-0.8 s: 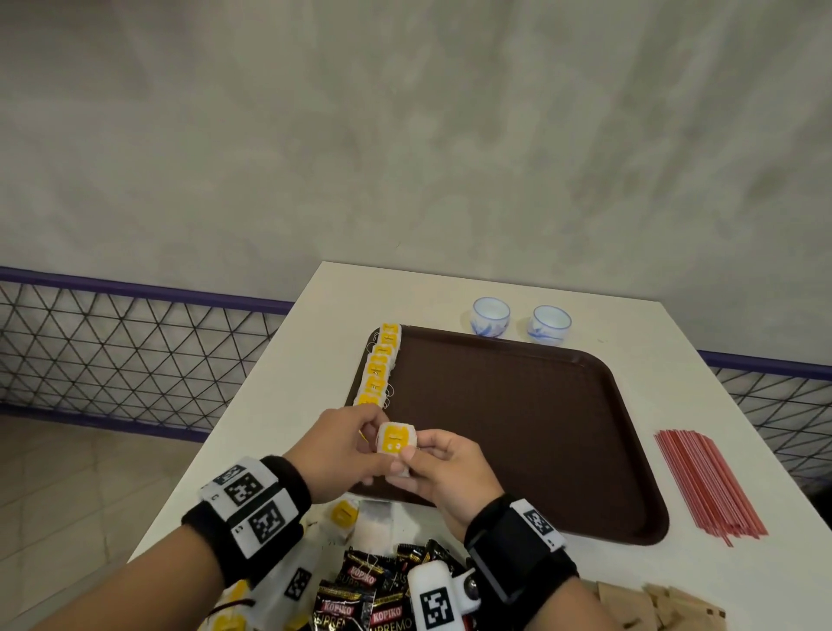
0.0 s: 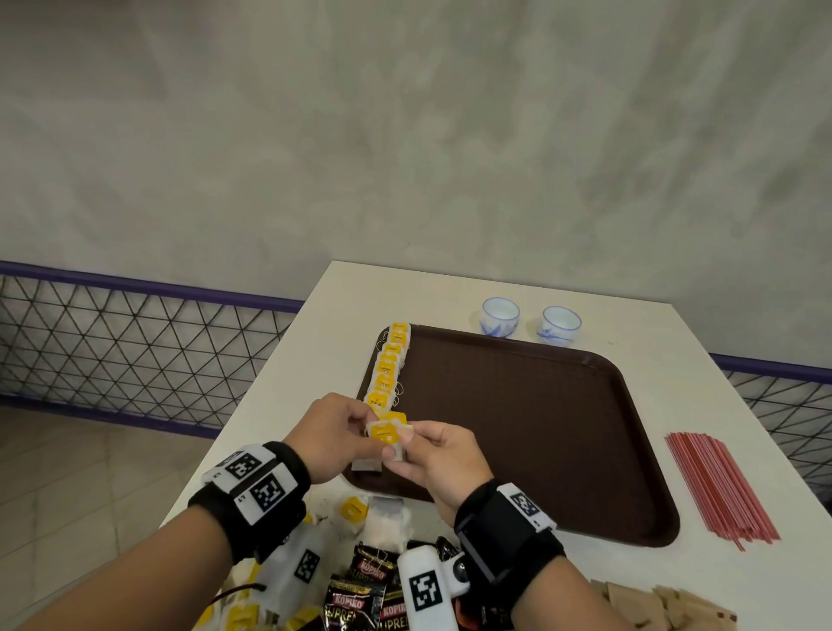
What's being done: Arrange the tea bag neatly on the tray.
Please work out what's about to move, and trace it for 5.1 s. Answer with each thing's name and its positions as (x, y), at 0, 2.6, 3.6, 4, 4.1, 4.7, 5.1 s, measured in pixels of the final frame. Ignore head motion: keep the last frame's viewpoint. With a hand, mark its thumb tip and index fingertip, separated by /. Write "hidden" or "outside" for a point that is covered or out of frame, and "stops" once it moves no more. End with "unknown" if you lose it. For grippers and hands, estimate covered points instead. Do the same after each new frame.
white tea bag with yellow tag: (387, 433) hidden (437, 389) (427, 339) (423, 337) stops

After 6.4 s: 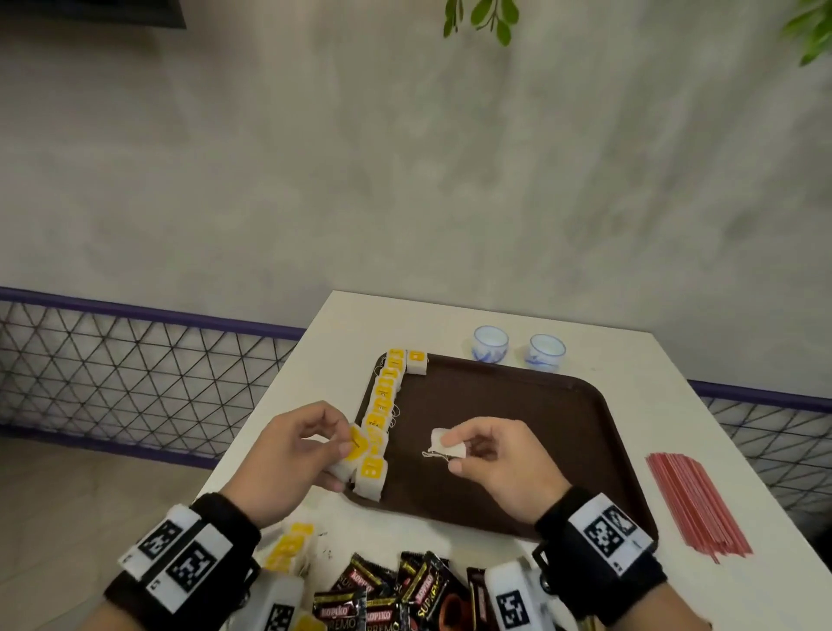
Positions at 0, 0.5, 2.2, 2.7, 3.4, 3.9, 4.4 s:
white tea bag with yellow tag: (350, 450) (401, 388) (415, 361) stops
white tea bag with yellow tag: (446, 444) (476, 413) (413, 376) stops
white tea bag with yellow tag: hidden hidden hidden hidden (249, 620) (251, 588) (318, 513)
white tea bag with yellow tag: hidden hidden hidden hidden hidden (263, 617) (335, 558)
left hand: (348, 445)/(345, 443) (400, 381)/(410, 369) unknown
right hand: (448, 467)/(439, 449) (473, 409)/(468, 406) (415, 372)/(424, 366) (429, 373)/(436, 369) (432, 462)/(438, 457) (383, 530)/(387, 526) (323, 554)/(332, 525)

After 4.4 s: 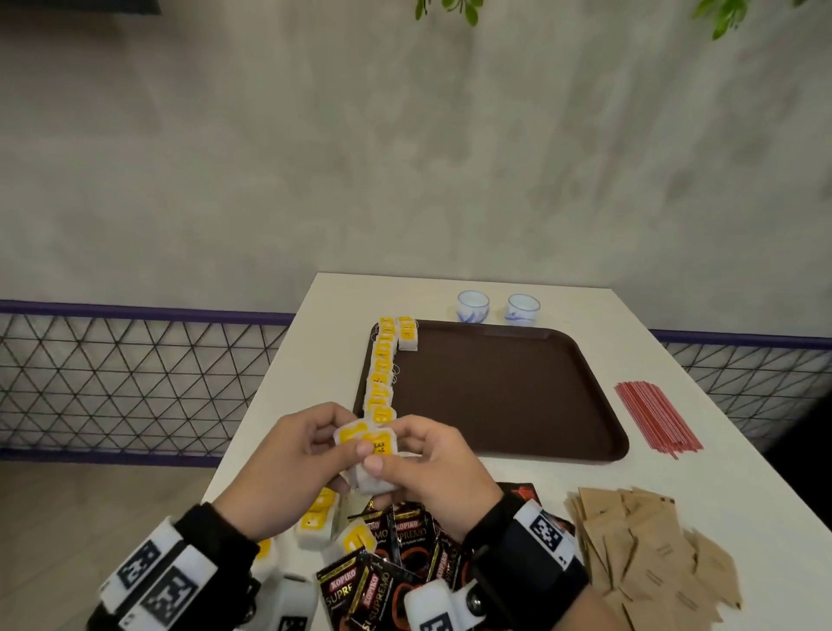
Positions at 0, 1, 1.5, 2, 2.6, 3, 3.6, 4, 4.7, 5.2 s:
white tea bag with yellow tag: (352, 436) (403, 345) (409, 349) (406, 344) (406, 344) (406, 344) (406, 344) (406, 344) hidden hidden
white tea bag with yellow tag: (377, 459) (457, 374) (459, 367) (412, 349) (406, 352) stops
white tea bag with yellow tag: hidden hidden hidden hidden hidden hidden hidden hidden (411, 371) (422, 351)
white tea bag with yellow tag: hidden hidden hidden hidden hidden hidden hidden hidden (414, 399) (423, 375)
left hand: (374, 445)/(369, 445) (403, 339)/(398, 333) (404, 336)/(406, 324) (369, 312)/(364, 297) (362, 327)/(357, 316) (355, 344)/(346, 342) (329, 514)/(340, 488) (328, 495)/(334, 490) (416, 390)/(412, 368) (420, 376)/(411, 357)
right hand: (365, 459)/(368, 441) (449, 378)/(449, 373) (455, 373)/(454, 369) (407, 357)/(418, 345) (400, 360)/(413, 343) (413, 346)/(420, 337) (355, 468)/(347, 470) (359, 479)/(358, 466) (412, 404)/(411, 387) (437, 365)/(420, 359)

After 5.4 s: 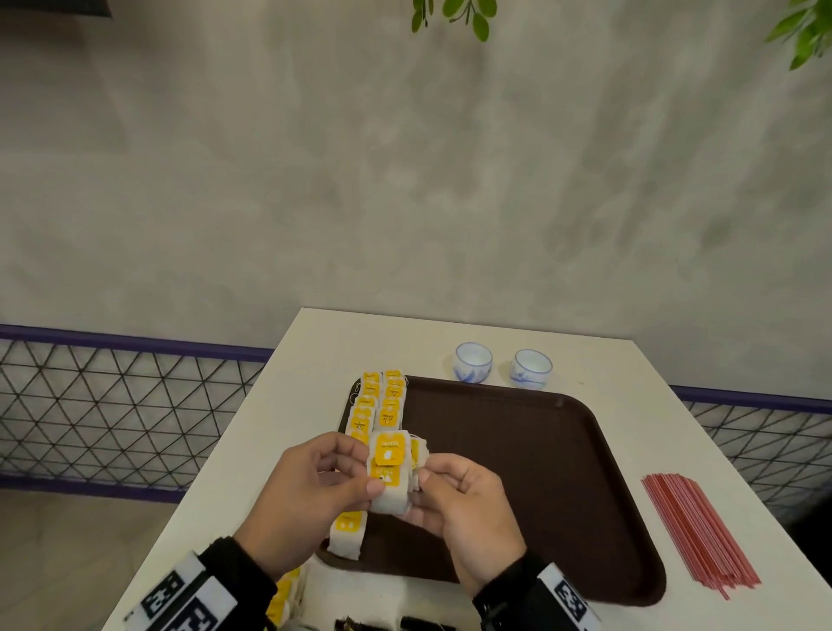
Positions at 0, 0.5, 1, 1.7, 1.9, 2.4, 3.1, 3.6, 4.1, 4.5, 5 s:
white tea bag with yellow tag: (416, 455) (416, 432) (385, 437) (389, 413) (389, 413) hidden hidden hidden hidden hidden hidden
white tea bag with yellow tag: (389, 450) (336, 431) (319, 429) (357, 437) (364, 432) (394, 426) (385, 451) (388, 441) stops
white tea bag with yellow tag: (387, 487) (337, 461) (321, 459) (362, 464) (363, 462) (364, 471) (353, 471) (370, 463) (384, 462) stops
left hand: (386, 490)/(374, 461) (336, 469)/(327, 460) (329, 464)/(311, 460) (366, 464)/(354, 447) (364, 464)/(355, 447) (352, 477)/(352, 454) (339, 474)/(347, 464) (360, 469)/(368, 455) (351, 443)/(345, 436) (282, 467)/(277, 455) (295, 625)/(309, 561)
right hand: (417, 470)/(400, 465) (428, 441)/(423, 436) (402, 441)/(400, 436) (372, 440)/(359, 441) (369, 437)/(360, 443) (398, 423)/(389, 429) (384, 444)/(394, 447) (392, 432)/(391, 437) (385, 461)/(391, 449) (391, 454)/(400, 439) (335, 544)/(349, 517)

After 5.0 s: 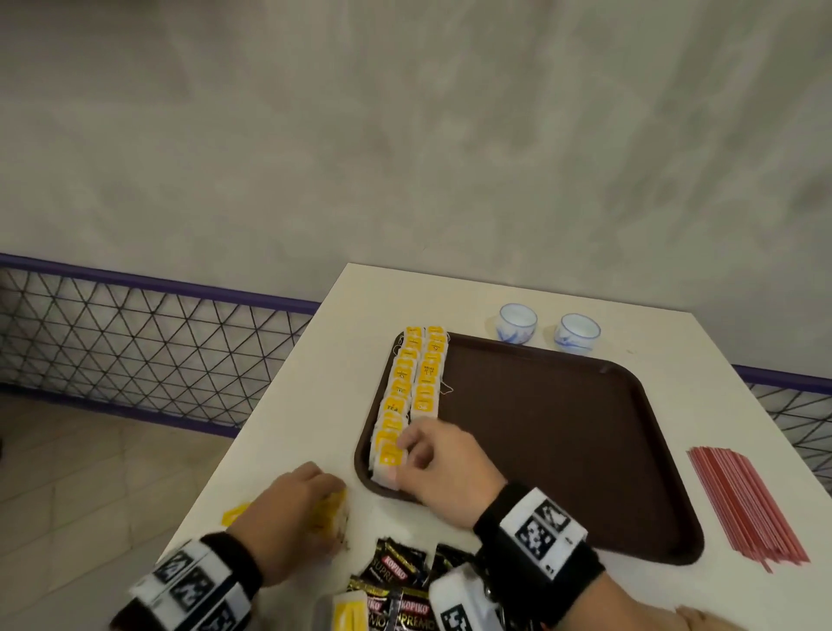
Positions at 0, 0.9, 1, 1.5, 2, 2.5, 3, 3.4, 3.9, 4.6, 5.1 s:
white tea bag with yellow tag: (347, 613) (347, 613) (347, 613) (348, 593) (450, 444) (424, 418) hidden hidden hidden hidden hidden
white tea bag with yellow tag: hidden hidden hidden (295, 534) (332, 505) (389, 447) (419, 434) (418, 427) (419, 428) (421, 418) (421, 418)
left hand: (343, 536)/(355, 486) (338, 540)/(334, 516) (319, 529)/(327, 527) (316, 540)/(289, 523) (329, 508)/(311, 498) (390, 438)/(398, 426) (426, 417)/(439, 395) (424, 410)/(436, 390) (349, 427)/(341, 405) (342, 550)/(339, 508) (329, 528)/(332, 508)
right hand: (381, 469)/(395, 448) (361, 543)/(371, 515) (356, 561)/(370, 529) (362, 593)/(365, 590) (449, 435)/(442, 430) (434, 418)/(431, 410) (444, 422)/(453, 410) (423, 444)/(430, 424) (423, 430)/(434, 412) (429, 450)/(439, 434) (399, 502)/(407, 480)

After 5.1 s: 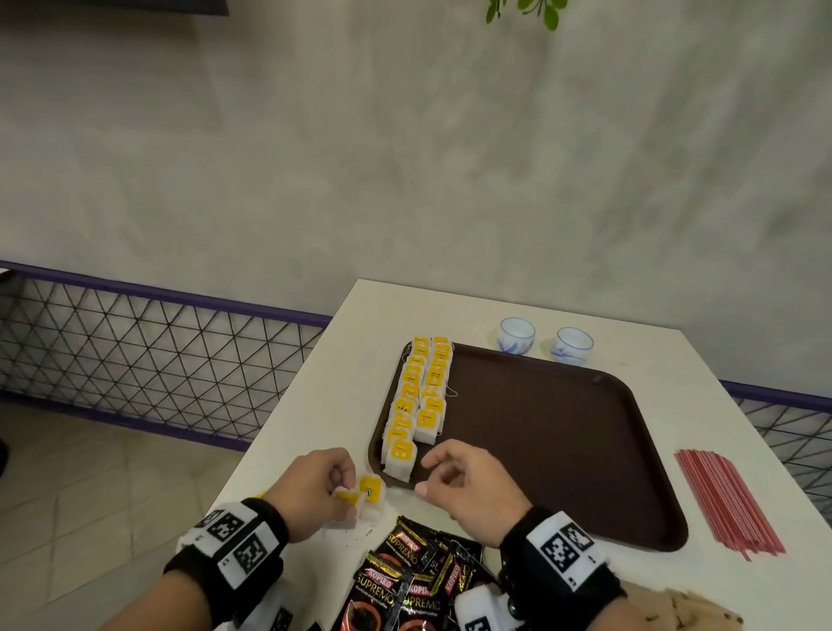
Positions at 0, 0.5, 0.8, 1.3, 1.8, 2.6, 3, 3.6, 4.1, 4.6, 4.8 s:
white tea bag with yellow tag: (370, 492) (373, 485) (377, 473) (456, 440) (431, 428) (430, 419) stops
white tea bag with yellow tag: (347, 501) (364, 505) (370, 485) (429, 453) (430, 451) (432, 437) (433, 437) (432, 430) (428, 435) stops
left hand: (346, 512)/(350, 492) (381, 506)/(372, 495) (386, 492)/(376, 483) (439, 454)/(433, 447) (435, 455)/(431, 440) (435, 454)/(427, 411) (429, 452)/(428, 414) (430, 438)/(422, 397) (291, 436)/(286, 413) (254, 488)/(246, 463) (280, 543)/(282, 469)
right hand: (412, 484)/(418, 465) (407, 492)/(413, 480) (411, 495)/(413, 473) (450, 450)/(455, 442) (435, 437)/(432, 432) (433, 450)/(439, 425) (429, 443)/(429, 431) (431, 440)/(441, 424) (438, 427)/(457, 395) (438, 418)/(449, 388) (445, 411)/(454, 375)

